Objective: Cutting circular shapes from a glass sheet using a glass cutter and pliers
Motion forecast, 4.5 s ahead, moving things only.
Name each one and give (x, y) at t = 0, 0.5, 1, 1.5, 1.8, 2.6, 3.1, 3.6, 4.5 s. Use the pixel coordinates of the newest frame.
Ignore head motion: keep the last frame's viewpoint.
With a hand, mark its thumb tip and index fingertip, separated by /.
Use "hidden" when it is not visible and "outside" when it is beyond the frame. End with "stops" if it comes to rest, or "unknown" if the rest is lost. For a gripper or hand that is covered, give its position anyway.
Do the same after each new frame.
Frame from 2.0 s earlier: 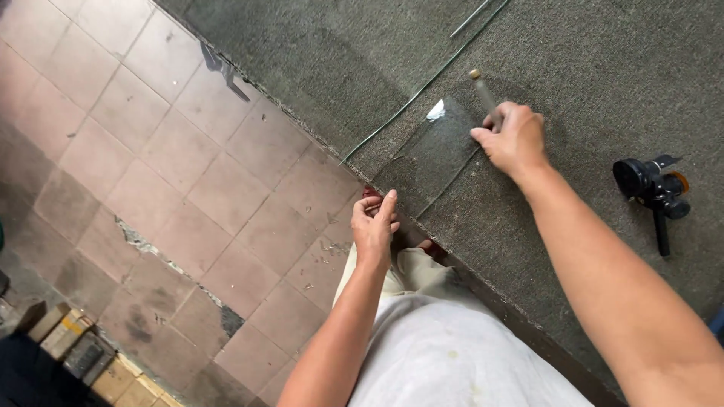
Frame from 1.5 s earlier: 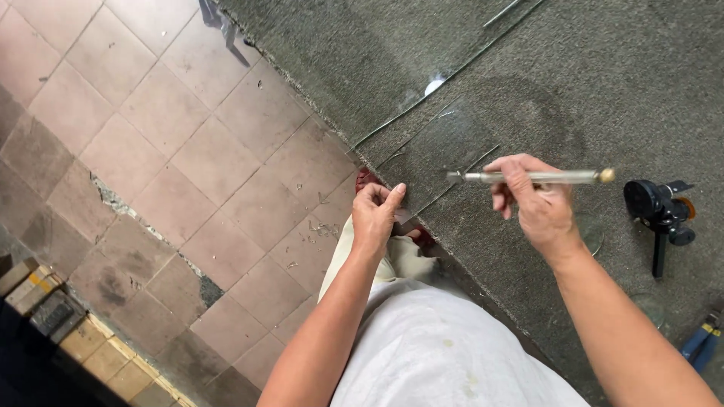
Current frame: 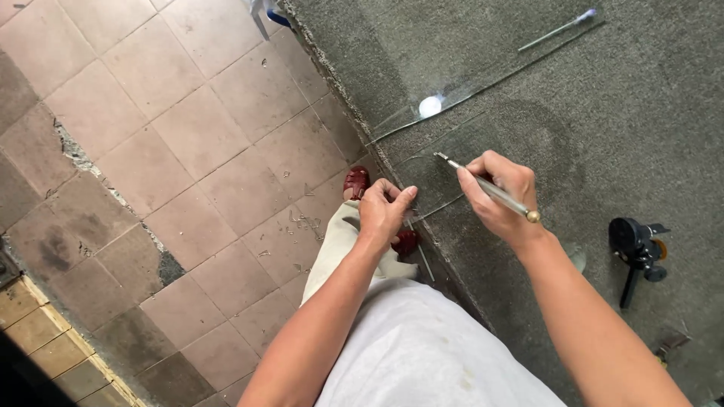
pen-style glass cutter with brass end: (486, 187) (475, 173) (483, 181) (456, 187) (538, 232) outside outside (552, 402) outside
small clear glass piece: (415, 190) (415, 185) (412, 189) (402, 196) (447, 223) (548, 310) (547, 320) (547, 315) (543, 383)
small clear glass piece: (473, 149) (467, 142) (466, 148) (453, 161) stops
left hand: (411, 188)/(400, 199) (412, 186)/(402, 196) (409, 187)/(400, 197) (394, 195)/(386, 203) (443, 208)/(432, 204) (555, 310)/(550, 303) (551, 303)/(553, 288) (554, 292)/(576, 276) (557, 385)/(555, 379)
right hand: (461, 169)/(471, 180) (445, 152)/(456, 163) (463, 166)/(464, 172) (473, 200)/(458, 169) (508, 203)/(499, 198) outside/(601, 406) (572, 404)/(572, 405) (559, 375)/(559, 382) outside

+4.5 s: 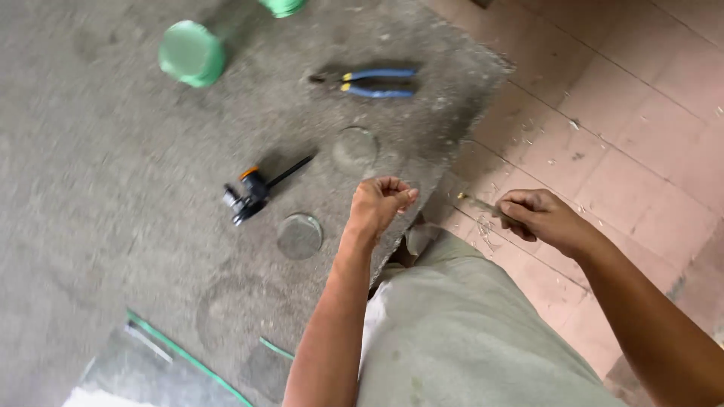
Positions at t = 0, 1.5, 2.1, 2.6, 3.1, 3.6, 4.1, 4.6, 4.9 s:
pen-style glass cutter with brass end: (493, 210) (611, 155) (617, 187) (573, 194) (398, 184) (253, 329) (262, 359) (297, 337) (286, 370)
small clear glass piece: (424, 192) (528, 139) (544, 126) (375, 152) (355, 155) stops
small clear glass piece: (268, 367) (268, 367) (268, 367) (268, 367) (268, 367) (268, 367) (283, 387) (296, 368) (291, 374)
left hand: (414, 196)/(411, 194) (526, 138)/(512, 135) (540, 132)/(525, 125) (385, 156)/(375, 155) (311, 270)/(290, 269) (316, 388)/(307, 392) (301, 378)/(311, 383) (311, 367)/(321, 373) (305, 372)/(318, 378)
right hand: (504, 204)/(501, 219) (612, 150)/(605, 163) (617, 177)/(618, 187) (565, 188)/(562, 190) (389, 204)/(394, 212) (273, 338)/(264, 336) (275, 365)/(282, 362) (288, 352)/(288, 349) (278, 383)/(280, 381)

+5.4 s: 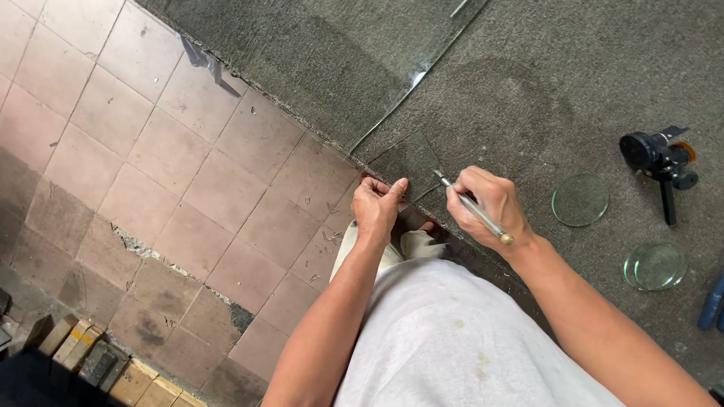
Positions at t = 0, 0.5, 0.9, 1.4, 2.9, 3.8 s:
pen-style glass cutter with brass end: (473, 207) (593, 288) (631, 381) outside outside outside
small clear glass piece: (407, 170) (460, 187) (716, 343) outside outside outside
left hand: (407, 183)/(393, 195) (444, 203)/(435, 204) (678, 327)/(675, 318) outside outside outside
right hand: (452, 189)/(459, 199) (572, 269)/(568, 281) (655, 401)/(636, 400) outside outside outside

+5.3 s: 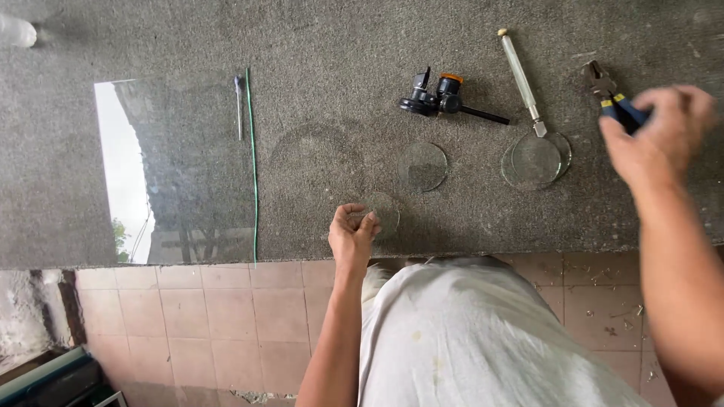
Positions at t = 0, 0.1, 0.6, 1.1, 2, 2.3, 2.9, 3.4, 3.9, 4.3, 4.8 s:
blue-handled pliers: (612, 99) (612, 99) (609, 150) (497, 304) (442, 291) (443, 292) (445, 293) (446, 297) (451, 305) (622, 223) (632, 181)
small clear glass piece: (376, 217) (382, 217) (398, 219) (430, 219) (439, 227) (440, 229) (438, 232) (440, 235) (440, 230) (437, 230) (418, 170)
left hand: (375, 214)/(367, 209) (379, 214)/(370, 208) (394, 213)/(389, 210) (427, 220)/(418, 215) (436, 238)/(432, 206) (436, 240)/(435, 209) (435, 242)/(434, 204) (435, 244)/(430, 207) (434, 241)/(429, 206) (435, 234)/(431, 207) (422, 176)/(401, 154)
right hand: (610, 123)/(638, 104) (623, 152)/(660, 138) (609, 190)/(601, 193) (485, 324)/(479, 321) (436, 319)/(432, 310) (436, 319)/(431, 311) (439, 320)/(436, 318) (440, 317)/(441, 323) (445, 340)/(448, 343) (603, 244)/(593, 255) (512, 187)/(569, 145)

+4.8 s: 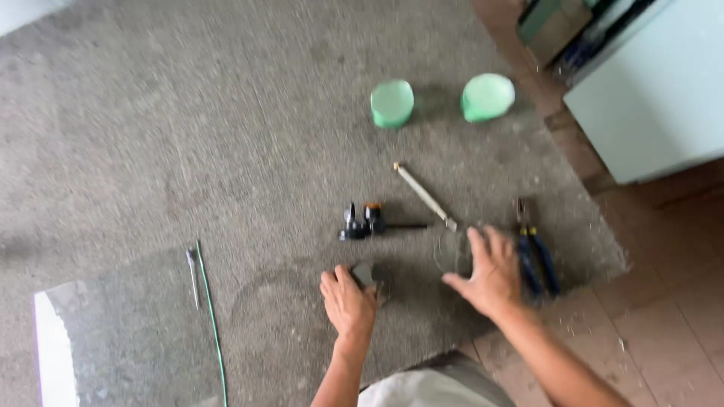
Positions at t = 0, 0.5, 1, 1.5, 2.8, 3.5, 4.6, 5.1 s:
small clear glass piece: (460, 250) (464, 245) (460, 245) (439, 270) hidden hidden hidden hidden
small clear glass piece: (368, 285) (377, 283) (396, 282) (393, 289) hidden hidden hidden hidden
clear glass disc: (364, 279) (379, 280) (398, 280) (393, 288) hidden hidden hidden hidden
clear glass disc: (456, 256) (459, 250) (457, 249) (439, 274) hidden hidden hidden hidden
left hand: (373, 289)/(349, 275) (377, 281)/(362, 275) (399, 281)/(391, 280) (392, 271)/(390, 273) (433, 292)/(399, 236) (408, 149)/(391, 108) (132, 295)/(62, 294) outside
right hand: (448, 276)/(473, 231) (451, 273)/(472, 229) (457, 264)/(474, 230) (430, 269)/(435, 264) (405, 266)/(419, 264) (452, 186)/(454, 191) unknown

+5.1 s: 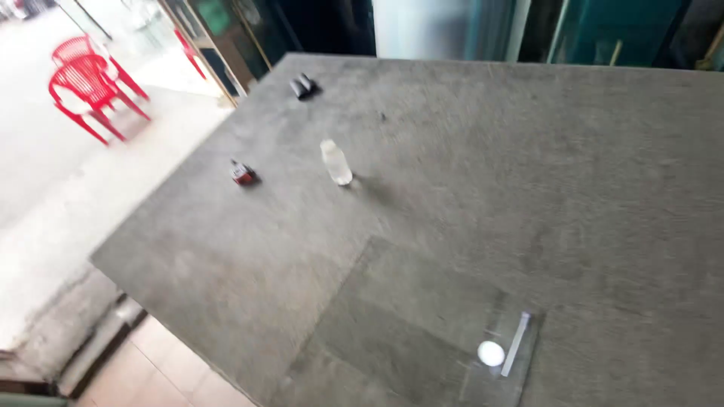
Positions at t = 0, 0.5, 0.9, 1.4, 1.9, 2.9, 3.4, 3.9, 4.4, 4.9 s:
black circle cutter with orange cap: (633, 255) (633, 255) (633, 255) (633, 255) (633, 255) (517, 221) (492, 183) (497, 183) (494, 193) (483, 222)
ballpoint pen with blue cap: (516, 344) (516, 344) (438, 162) (542, 259) (415, 211) (427, 213) (427, 213) (427, 213) hidden hidden
large glass sheet: (413, 333) (413, 333) (345, 195) (354, 209) (386, 226) (364, 230) stops
left hand: (302, 111)/(271, 93) (264, 98)/(233, 89) (285, 141)/(253, 142) (311, 162)/(268, 161) (344, 181)/(302, 176) (519, 227)/(521, 165) (482, 166)/(495, 145) (494, 164)/(496, 137) (493, 147)/(488, 145) (481, 162)/(469, 163)

